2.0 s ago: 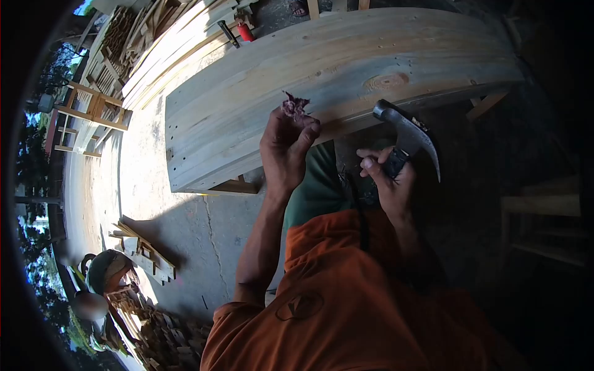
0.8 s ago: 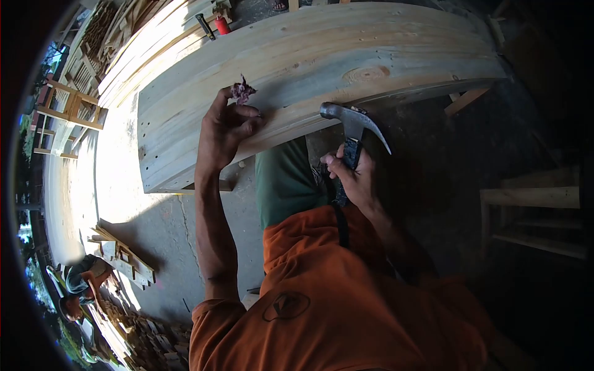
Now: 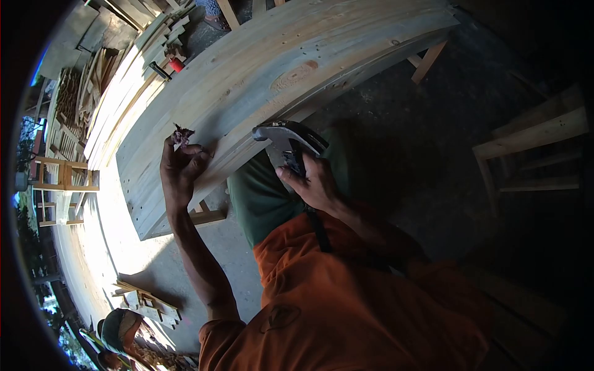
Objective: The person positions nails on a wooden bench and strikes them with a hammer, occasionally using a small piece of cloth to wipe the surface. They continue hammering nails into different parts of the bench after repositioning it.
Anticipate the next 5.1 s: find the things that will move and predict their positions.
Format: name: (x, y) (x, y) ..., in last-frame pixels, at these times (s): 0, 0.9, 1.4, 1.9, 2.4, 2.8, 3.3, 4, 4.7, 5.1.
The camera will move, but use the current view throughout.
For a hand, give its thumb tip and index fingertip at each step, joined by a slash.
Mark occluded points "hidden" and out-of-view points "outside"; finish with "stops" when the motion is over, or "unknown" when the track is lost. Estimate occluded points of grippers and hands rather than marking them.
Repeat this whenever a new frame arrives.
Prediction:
claw hammer: (291, 150) (287, 152) (279, 149) (266, 134) (243, 136) (232, 138) (212, 125) (203, 125) (192, 116) (193, 117)
right hand: (278, 172)/(287, 158) (278, 170)/(288, 163) (270, 173)/(283, 162) (260, 160)/(266, 144) (242, 160)/(248, 145) (233, 163)/(237, 140) (221, 147)/(233, 136) (216, 145)/(227, 135) (202, 135)/(211, 121) (204, 136)/(212, 123)

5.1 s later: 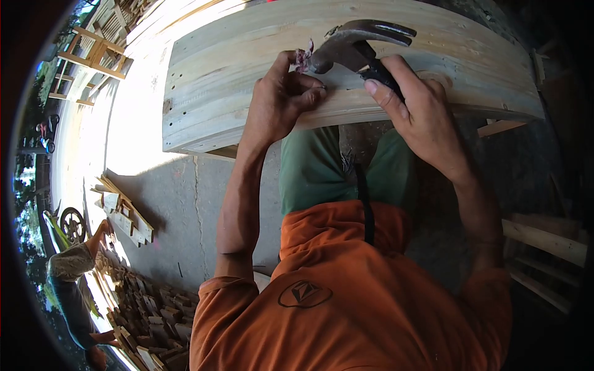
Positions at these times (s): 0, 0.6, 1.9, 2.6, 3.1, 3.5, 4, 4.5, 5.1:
claw hammer: (366, 56) (364, 63) (369, 59) (366, 61) (370, 47) (358, 67) (371, 41) (359, 47) (356, 28)
left hand: (316, 92)/(308, 63) (317, 94)/(307, 66) (314, 98)/(305, 61) (316, 114)/(287, 80) (323, 114)/(300, 84) (321, 114)/(297, 81) (319, 117)/(295, 82) (320, 116)/(296, 82) (315, 118)/(297, 90)
right hand: (371, 85)/(382, 77) (369, 92)/(377, 85) (373, 90)/(383, 79) (372, 87)/(381, 78) (368, 80)/(370, 64) (369, 91)/(373, 78) (368, 75)/(369, 55) (369, 69)/(375, 57) (354, 70)/(366, 57)

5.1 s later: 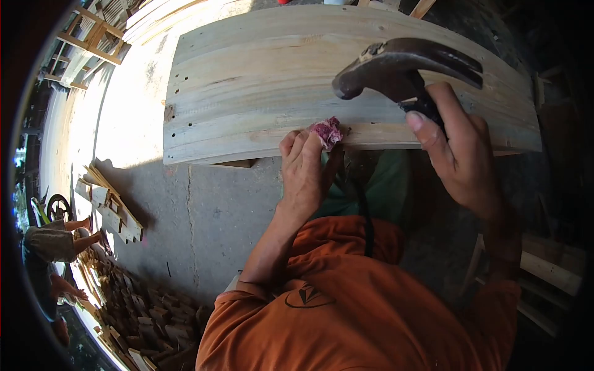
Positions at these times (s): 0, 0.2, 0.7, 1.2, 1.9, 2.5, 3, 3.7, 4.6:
claw hammer: (410, 80) (385, 111) (435, 92) (428, 94) (403, 126) (383, 134) (422, 120) (492, 106) (521, 199)
left hand: (335, 148)/(326, 123) (337, 147)/(329, 131) (337, 150)/(332, 138) (337, 155)/(331, 147) (339, 155)/(330, 148) (335, 157)/(326, 153) (342, 156)/(338, 143) (394, 213)/(399, 205) (367, 177)/(370, 169)
right hand: (402, 128)/(412, 112) (396, 138)/(403, 124) (432, 119)/(430, 103) (418, 128)/(422, 109) (394, 154)/(398, 125) (392, 155)/(400, 124) (413, 149)/(420, 120) (489, 114)/(485, 114) (516, 206)/(513, 207)

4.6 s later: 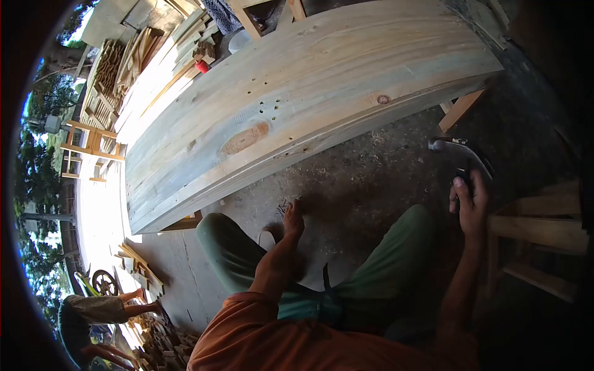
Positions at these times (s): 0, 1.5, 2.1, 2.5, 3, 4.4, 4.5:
claw hammer: (464, 161) (489, 207) (471, 196) (472, 196) (471, 201) (476, 207) (477, 206)
metal nail: hidden (406, 79) (402, 81) (410, 83) (429, 76) (429, 75) (421, 76)
left hand: (295, 209)/(297, 200) (400, 75)/(400, 74) (399, 80)/(398, 69) (407, 82)/(405, 72) (427, 75)/(424, 70) (419, 75)/(421, 60) (414, 75)/(416, 59)
right hand: (458, 178)/(456, 181) (479, 215)/(476, 218) (464, 202)/(462, 200) (466, 206)/(463, 207) (464, 207)/(462, 207) (468, 214)/(465, 216) (469, 214)/(466, 216)

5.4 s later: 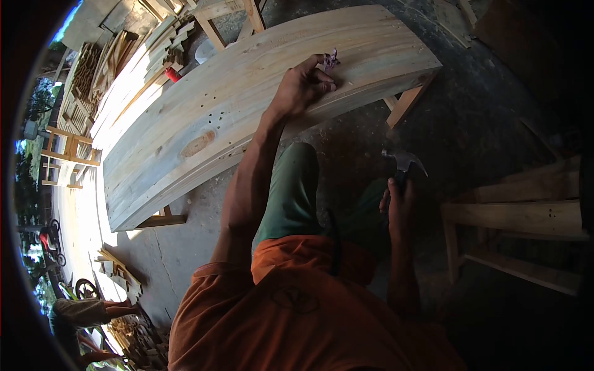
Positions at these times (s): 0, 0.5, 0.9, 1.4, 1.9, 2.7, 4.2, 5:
claw hammer: (403, 167) (359, 63) (353, 62) (353, 56) (359, 41) (351, 59) (369, 11) (346, 74)
left hand: (331, 87)/(332, 67) (330, 87)/(331, 62) (328, 90)/(328, 62) (327, 89)/(326, 63) (326, 85)/(326, 60) (321, 88)/(312, 64) (320, 90)/(313, 68) (321, 101)/(312, 76)
right hand: (392, 179)/(391, 181) (364, 85)/(375, 84) (359, 82)/(373, 81) (354, 79)/(367, 76) (355, 69)/(369, 68) (353, 78)/(365, 81) (352, 44)/(369, 48) (351, 97)/(364, 94)

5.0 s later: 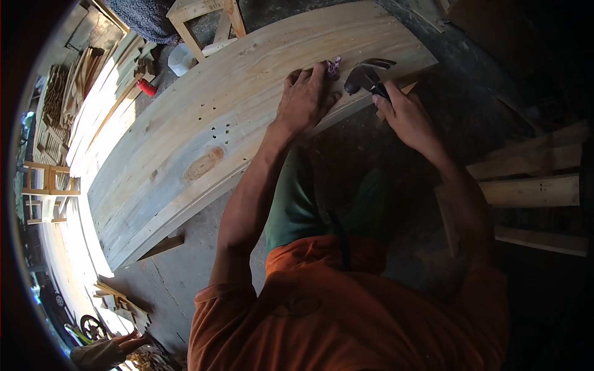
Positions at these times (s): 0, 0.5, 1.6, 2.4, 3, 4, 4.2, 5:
claw hammer: (371, 80) (382, 70) (404, 164) (371, 169) (385, 166) (343, 52) (422, 31) hidden
metal nail: hidden hidden hidden hidden (225, 229) (230, 277) (200, 268) outside
left hand: (340, 106)/(328, 80) (335, 105)/(325, 69) (243, 228)/(237, 225) (231, 222)/(228, 221) (230, 226)/(228, 229) (237, 288)/(239, 280) (209, 283)/(213, 274) (400, 4)/(395, 8)
right hand: (378, 104)/(389, 100) (381, 89)/(391, 88) (397, 173)/(397, 176) (371, 180)/(373, 177) (384, 176)/(387, 173) (340, 69)/(347, 73) (421, 45)/(423, 52) (521, 55)/(520, 61)

